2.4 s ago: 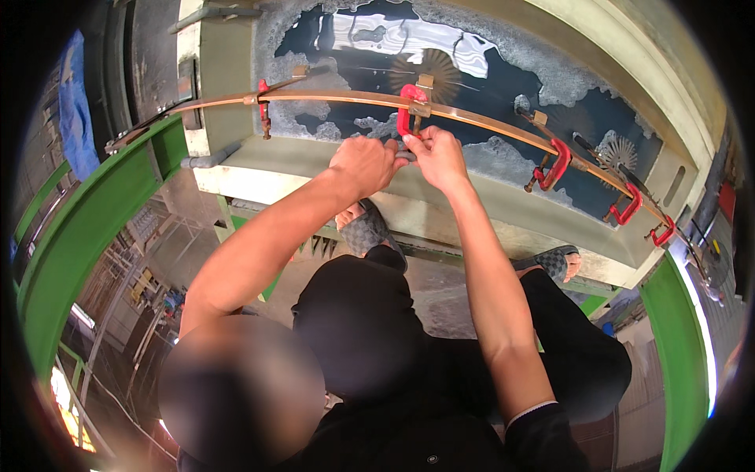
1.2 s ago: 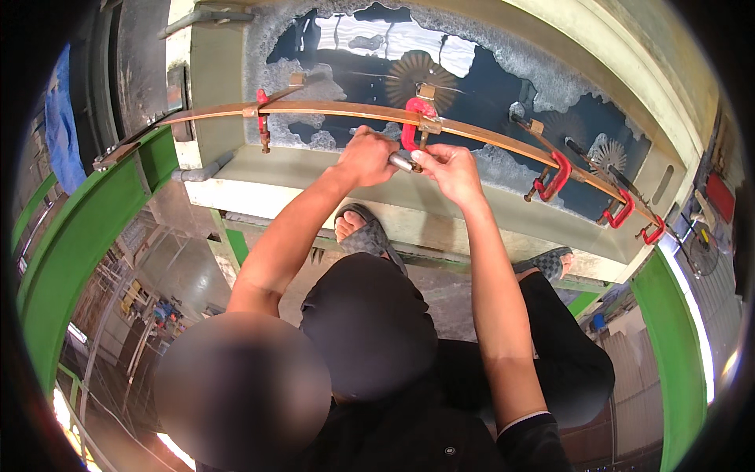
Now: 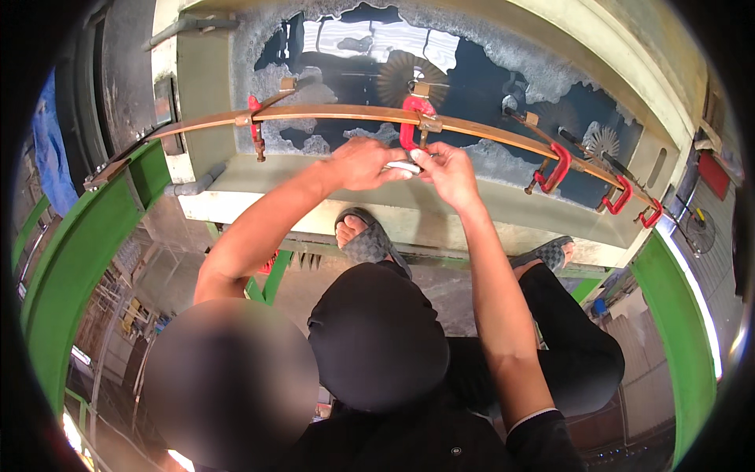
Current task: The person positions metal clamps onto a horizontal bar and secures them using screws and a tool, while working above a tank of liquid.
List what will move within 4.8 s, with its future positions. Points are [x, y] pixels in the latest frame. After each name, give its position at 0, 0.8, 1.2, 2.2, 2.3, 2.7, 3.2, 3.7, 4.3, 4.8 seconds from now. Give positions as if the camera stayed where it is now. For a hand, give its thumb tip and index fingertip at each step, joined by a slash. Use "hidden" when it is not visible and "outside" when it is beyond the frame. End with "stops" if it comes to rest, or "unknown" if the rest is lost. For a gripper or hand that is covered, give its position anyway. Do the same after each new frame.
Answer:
silver socket wrench: [401, 166] [397, 167] [362, 173] [478, 201] [470, 197] [479, 168] [490, 184] [486, 174] [486, 164] [502, 162]
red C-clamp: [554, 169] [554, 169] [554, 169] [506, 221] [501, 213] [493, 193] [507, 170] [504, 166] [509, 154] [519, 150]
left hand: [399, 175]/[402, 162] [407, 176]/[395, 160] [377, 183]/[355, 172] [507, 199]/[510, 192] [499, 195]/[501, 190] [500, 178]/[491, 181] [500, 161]/[499, 157] [499, 151]/[501, 147] [499, 143]/[501, 141] [514, 143]/[518, 140]
right hand: [413, 153]/[416, 157] [407, 151]/[412, 155] [409, 164]/[416, 158] [512, 205]/[484, 213] [505, 200]/[476, 208] [495, 208]/[475, 205] [528, 206]/[524, 201] [520, 203]/[518, 196] [524, 189]/[521, 184] [521, 191]/[526, 185]

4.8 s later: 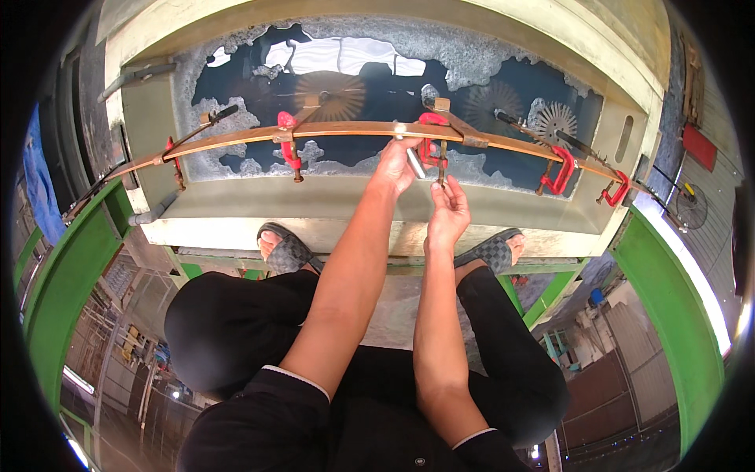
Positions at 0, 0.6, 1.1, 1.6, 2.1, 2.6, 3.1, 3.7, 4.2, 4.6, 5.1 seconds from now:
silver socket wrench: [410, 157] [429, 160] stops
red C-clamp: [431, 140] [449, 140] stops
left hand: [421, 134]/[428, 129] [438, 133]/[441, 119] [439, 135]/[439, 123] [437, 135]/[437, 126] [437, 136]/[438, 125] [439, 137]/[439, 124] [438, 138]/[438, 124] [439, 135]/[438, 124] [440, 135]/[441, 123] stops
right hand: [438, 184]/[448, 177] [450, 187]/[443, 183] [464, 187]/[440, 184] [465, 186]/[440, 184] [465, 189]/[443, 191] [464, 187]/[445, 192] [465, 184]/[445, 186] [459, 185]/[440, 182] [464, 183]/[446, 179] [457, 164]/[457, 158] [455, 185]/[444, 185]

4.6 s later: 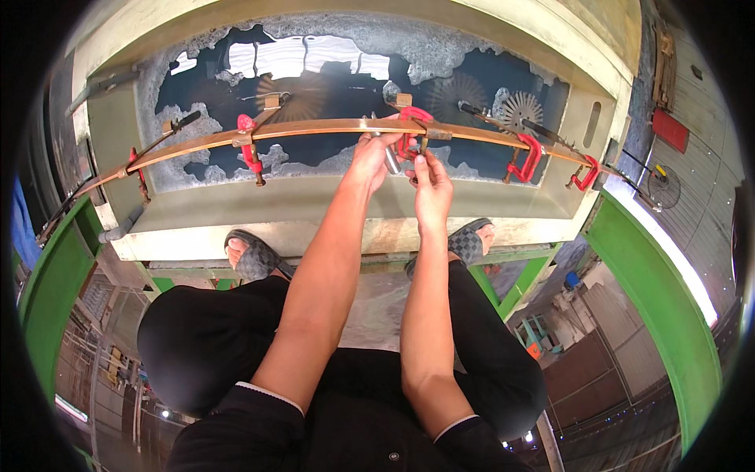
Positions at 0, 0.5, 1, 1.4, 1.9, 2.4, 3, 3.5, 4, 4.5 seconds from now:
silver socket wrench: [388, 156] [389, 157] [389, 156] [389, 157] [390, 157] [391, 157] [387, 158] [373, 166] [394, 175] [408, 181]
left hand: [399, 127]/[404, 116] [403, 129]/[407, 117] [402, 131]/[405, 119] [401, 130]/[409, 124] [399, 129]/[409, 126] [401, 130]/[409, 126] [393, 130]/[401, 127] [361, 174]/[361, 161] [389, 184]/[390, 171] [404, 191]/[392, 174]
right hand: [421, 158]/[421, 152] [419, 179]/[409, 180] [429, 178]/[411, 180] [430, 178]/[410, 182] [429, 177]/[411, 176] [431, 179]/[414, 179] [425, 157]/[427, 144] [403, 150]/[399, 147] [402, 155]/[395, 150] [407, 153]/[402, 150]

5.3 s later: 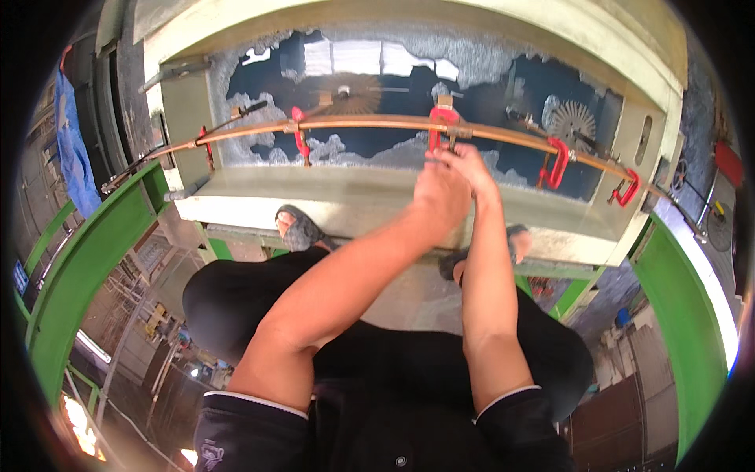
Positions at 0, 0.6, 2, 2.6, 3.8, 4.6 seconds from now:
red C-clamp: [439, 130] [438, 131] [440, 131] [439, 130] [426, 130] [422, 129]
left hand: [443, 198]/[437, 187] [432, 170]/[434, 161] [432, 179]/[434, 169] [430, 179]/[427, 164] [434, 191]/[423, 185] [438, 174]/[442, 176]
right hand: [434, 150]/[430, 149] [445, 172]/[451, 165] [442, 178]/[454, 174] [443, 179]/[449, 172] [427, 154]/[429, 152] [424, 154]/[420, 154]

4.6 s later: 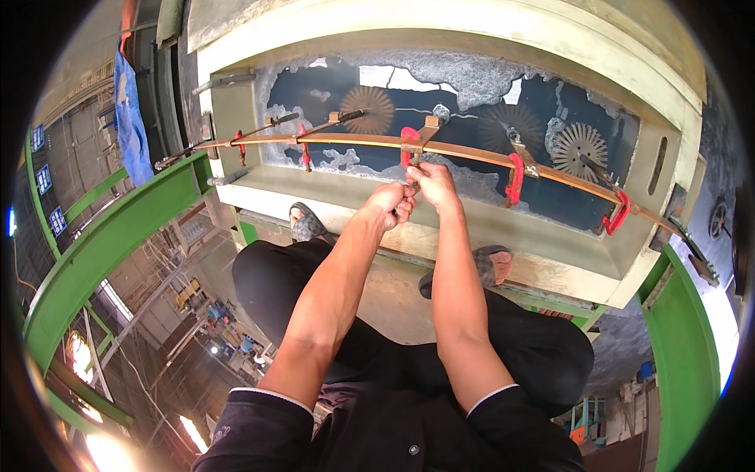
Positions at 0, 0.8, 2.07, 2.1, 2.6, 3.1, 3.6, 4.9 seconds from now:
silver socket wrench: [408, 195] [420, 201] [415, 138] [421, 138] [473, 207] [457, 186] [464, 185] [491, 175]
red C-clamp: [514, 178] [514, 178] [519, 175] [524, 175] [494, 225] [474, 183] [483, 181] [510, 165]
left hand: [412, 188]/[415, 190] [420, 180]/[423, 183] [425, 135]/[415, 136] [430, 135]/[421, 135] [491, 196]/[501, 199] [474, 175]/[474, 173] [480, 174]/[481, 167] [505, 160]/[515, 152]
right hand: [408, 170]/[407, 170] [412, 168]/[412, 172] [510, 179]/[524, 182] [515, 180]/[527, 183] [517, 216]/[509, 204] [501, 199]/[489, 204] [497, 206]/[499, 202] [515, 206]/[516, 203]

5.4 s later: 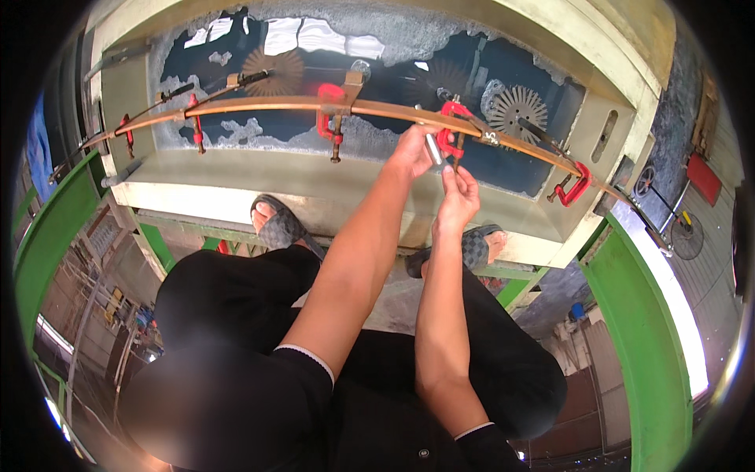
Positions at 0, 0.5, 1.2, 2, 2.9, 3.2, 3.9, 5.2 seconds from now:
silver socket wrench: [431, 142] [427, 147] [446, 153] [444, 152] [442, 150] [443, 150] [441, 146] [436, 166]
red C-clamp: [452, 129] [446, 134] [467, 138] stops
left hand: [443, 124]/[451, 122] [440, 127]/[443, 123] [456, 130]/[465, 128] [458, 134]/[468, 135] [456, 131]/[466, 130] [458, 131]/[468, 130] [458, 129]/[470, 131] [424, 169]/[430, 160]
right hand: [458, 168]/[460, 167] [447, 175]/[452, 172] [468, 181]/[466, 177] [482, 182]/[455, 177] [476, 178]/[457, 177] [475, 182]/[457, 172] [474, 180]/[455, 174] [461, 152]/[458, 147]

